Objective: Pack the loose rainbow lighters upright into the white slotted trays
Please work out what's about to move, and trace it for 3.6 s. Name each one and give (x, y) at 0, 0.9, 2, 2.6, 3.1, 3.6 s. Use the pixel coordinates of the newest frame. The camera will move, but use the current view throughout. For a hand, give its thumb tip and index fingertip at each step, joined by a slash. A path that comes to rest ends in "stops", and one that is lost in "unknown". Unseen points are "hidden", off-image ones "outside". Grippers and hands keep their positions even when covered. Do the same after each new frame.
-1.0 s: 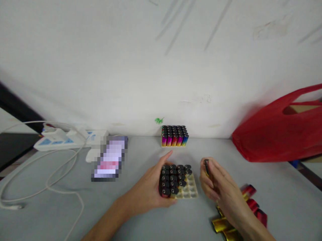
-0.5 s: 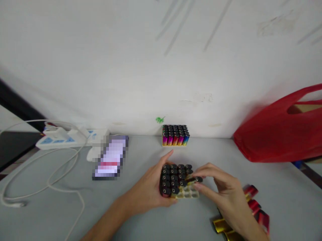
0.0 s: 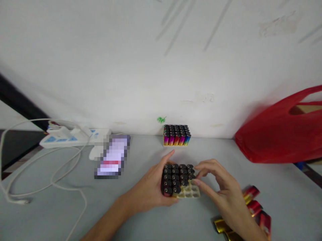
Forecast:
green and gold lighter: hidden (224, 191) (217, 173) (216, 175) (215, 175) (204, 182)
right hand: (195, 180)/(195, 172) (220, 193)/(226, 186) (215, 160)/(221, 185) (213, 162)/(219, 186) (210, 163)/(217, 185) (205, 179)/(201, 178)

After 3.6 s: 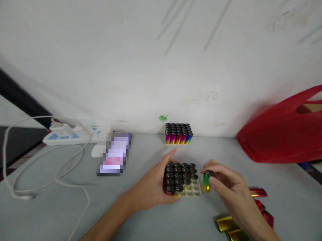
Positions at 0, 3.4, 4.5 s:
green and gold lighter: (207, 181) (194, 184) (194, 184)
silver and gold lighter: (226, 223) (226, 223) (217, 204)
green and gold lighter: (238, 235) (238, 235) (222, 221)

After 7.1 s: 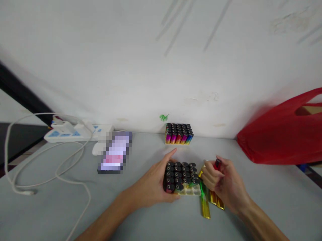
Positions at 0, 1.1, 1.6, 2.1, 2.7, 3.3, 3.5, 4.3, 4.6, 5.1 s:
red and gold lighter: (217, 167) (213, 166) (206, 186) (190, 193) (185, 188) stops
silver and gold lighter: (201, 174) (201, 174) (201, 174) (201, 174) (204, 169) (204, 162) (207, 157) (217, 163) stops
right hand: (214, 154)/(221, 177) (212, 153)/(209, 173) (204, 178)/(202, 183) (195, 196)/(190, 190) (210, 159)/(210, 159) (200, 158)/(203, 163) (206, 157)/(204, 155) (217, 152)/(221, 175) (215, 155)/(222, 178) (214, 153)/(218, 178)

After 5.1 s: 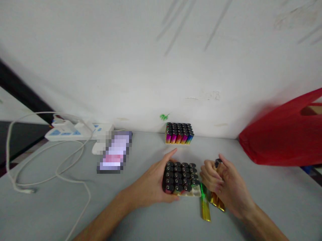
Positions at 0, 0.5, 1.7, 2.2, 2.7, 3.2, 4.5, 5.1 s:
silver and gold lighter: (217, 165) (221, 167) (198, 193) (196, 191) stops
green and gold lighter: (205, 202) (205, 202) (205, 202) (205, 202) (206, 202) hidden (218, 170) (219, 168)
left hand: (180, 202)/(178, 150) (179, 201)/(178, 150) (180, 200)/(179, 150) (179, 202)/(179, 151) (179, 201)/(179, 150) (179, 201)/(179, 151) (175, 200)/(181, 157) (176, 201)/(180, 157)
right hand: (216, 154)/(220, 180) (218, 159)/(224, 181) (199, 201)/(196, 191) (204, 169)/(204, 173) (204, 196)/(206, 185) unknown

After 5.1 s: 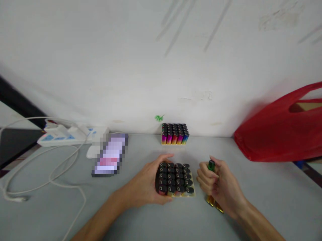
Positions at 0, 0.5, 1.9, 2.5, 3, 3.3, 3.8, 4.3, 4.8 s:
green and gold lighter: (211, 167) (205, 164) (191, 168) stops
red and gold lighter: (210, 200) (210, 200) (210, 200) (200, 177) (201, 166) (205, 161) (209, 166) (208, 170) (208, 169)
right hand: (208, 156)/(216, 178) (204, 155)/(201, 166) (205, 178)/(202, 169) (197, 173)/(200, 169) (198, 166)/(195, 161) (200, 160)/(198, 161) (206, 155)/(213, 175) (204, 158)/(211, 179) (203, 159)/(211, 179)

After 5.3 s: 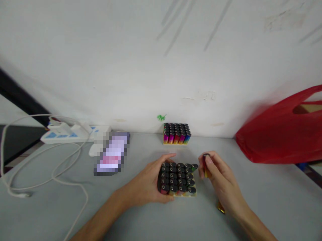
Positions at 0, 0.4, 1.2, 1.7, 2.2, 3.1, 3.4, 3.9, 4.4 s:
red and gold lighter: (207, 166) (197, 169) (206, 196) (206, 181) (210, 158) (207, 173) (202, 175) (200, 175) (196, 171)
right hand: (205, 156)/(200, 164) (198, 170)/(192, 167) (197, 174)/(198, 169) (202, 184)/(205, 185) (206, 157)/(206, 160) (207, 172)/(206, 171) (200, 176)/(194, 174) (198, 177)/(191, 175) (200, 172)/(195, 167)

